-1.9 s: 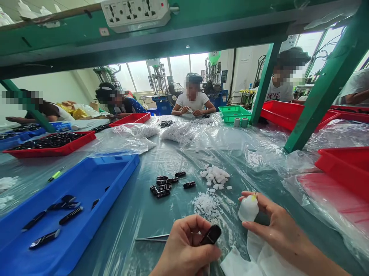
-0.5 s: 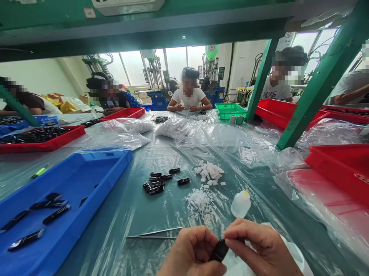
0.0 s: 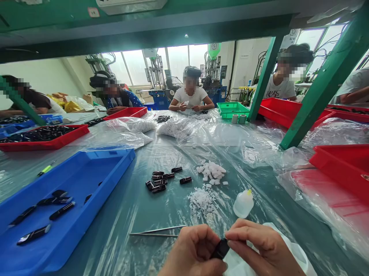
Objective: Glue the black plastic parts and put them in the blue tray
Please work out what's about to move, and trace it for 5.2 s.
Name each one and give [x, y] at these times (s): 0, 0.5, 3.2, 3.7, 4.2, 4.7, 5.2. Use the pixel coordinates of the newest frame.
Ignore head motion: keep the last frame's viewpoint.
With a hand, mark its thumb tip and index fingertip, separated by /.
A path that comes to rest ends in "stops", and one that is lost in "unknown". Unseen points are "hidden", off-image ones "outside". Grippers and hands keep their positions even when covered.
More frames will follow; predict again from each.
black plastic part: hidden hidden hidden [210, 240] [217, 249] [208, 234] [212, 241]
left hand: [225, 270]/[219, 254] [223, 272]/[218, 257] [171, 194]/[168, 188] [213, 257]/[218, 231] [221, 273]/[220, 231] [221, 256]/[212, 230] [222, 263]/[213, 241]

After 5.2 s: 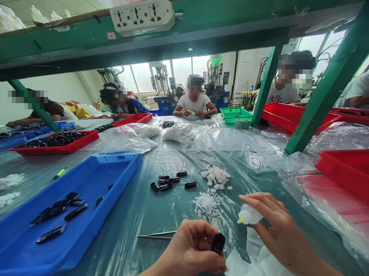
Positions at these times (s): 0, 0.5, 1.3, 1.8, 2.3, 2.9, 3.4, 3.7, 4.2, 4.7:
white glue bottle with yellow nozzle: [251, 215] [248, 223] [248, 233] [249, 236] [248, 233] [248, 230] [248, 231] [249, 232] [249, 232] [246, 224]
black plastic part: [218, 244] [222, 251] [226, 257] [227, 262] [226, 256] [224, 252] [223, 254] [223, 255] [223, 255] [218, 244]
left hand: [229, 265]/[219, 244] outside/[225, 251] outside/[234, 264] outside/[235, 268] [236, 271]/[237, 256] [230, 270]/[235, 247] outside/[231, 257] outside/[233, 256] outside/[235, 253] [229, 270]/[228, 239]
right hand: [257, 214]/[239, 200] [264, 214]/[238, 206] [262, 224]/[238, 217] [264, 223]/[241, 219] [260, 217]/[240, 214] [262, 216]/[239, 211] [263, 216]/[241, 213] [263, 217]/[241, 213] [264, 217]/[242, 212] [265, 216]/[240, 209]

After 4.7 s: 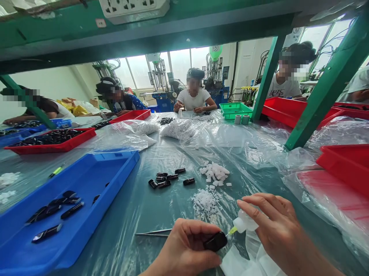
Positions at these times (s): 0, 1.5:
white glue bottle with yellow nozzle: [245, 222] [247, 208]
black plastic part: [216, 242] [208, 229]
left hand: [228, 269]/[226, 238] [221, 240]/[207, 230]
right hand: [264, 213]/[239, 206] [231, 239]/[226, 251]

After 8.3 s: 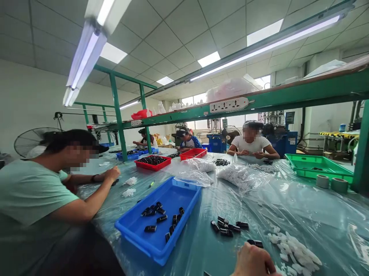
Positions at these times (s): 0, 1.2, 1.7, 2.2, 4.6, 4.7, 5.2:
black plastic part: [255, 244] [255, 244] [260, 239] [275, 248] outside outside outside
left hand: outside/[280, 275] [239, 220]/[236, 215] [258, 243]/[267, 246] [285, 256]/[280, 249] outside outside outside

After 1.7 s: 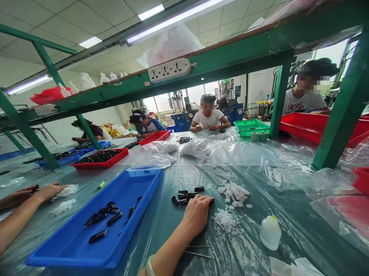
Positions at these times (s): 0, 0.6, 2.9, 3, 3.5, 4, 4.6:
white glue bottle with yellow nozzle: [270, 232] [270, 232] [270, 232] [270, 232] [278, 227] [278, 229] [276, 230]
black plastic part: [212, 200] [220, 204] [237, 233] [237, 230] [243, 235] [244, 237] [246, 242]
left hand: [208, 205]/[216, 204] [224, 209]/[222, 204] [248, 234]/[243, 227] [247, 232]/[241, 224] [251, 238]/[242, 230] [251, 239]/[244, 231] [256, 245]/[246, 236]

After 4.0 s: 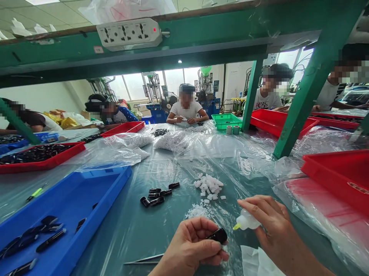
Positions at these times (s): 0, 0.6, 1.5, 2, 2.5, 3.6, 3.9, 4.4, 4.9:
white glue bottle with yellow nozzle: [248, 221] [247, 223] [249, 229] [250, 228] [248, 226] [249, 226] [249, 227] [249, 227] [247, 225]
black plastic part: [217, 237] [220, 241] [225, 249] [225, 250] [223, 244] [225, 246] [225, 248] [226, 248] [222, 242]
left hand: [225, 242]/[218, 231] [230, 248]/[220, 236] [233, 257]/[225, 241] [234, 259]/[225, 243] [233, 254]/[228, 241] [232, 259]/[225, 233] [234, 260]/[227, 235] [234, 260]/[227, 236] [230, 251]/[222, 231]
right hand: [262, 220]/[238, 204] [263, 216]/[238, 206] [264, 215]/[240, 212] [263, 214]/[239, 212] [262, 216]/[238, 210] stops

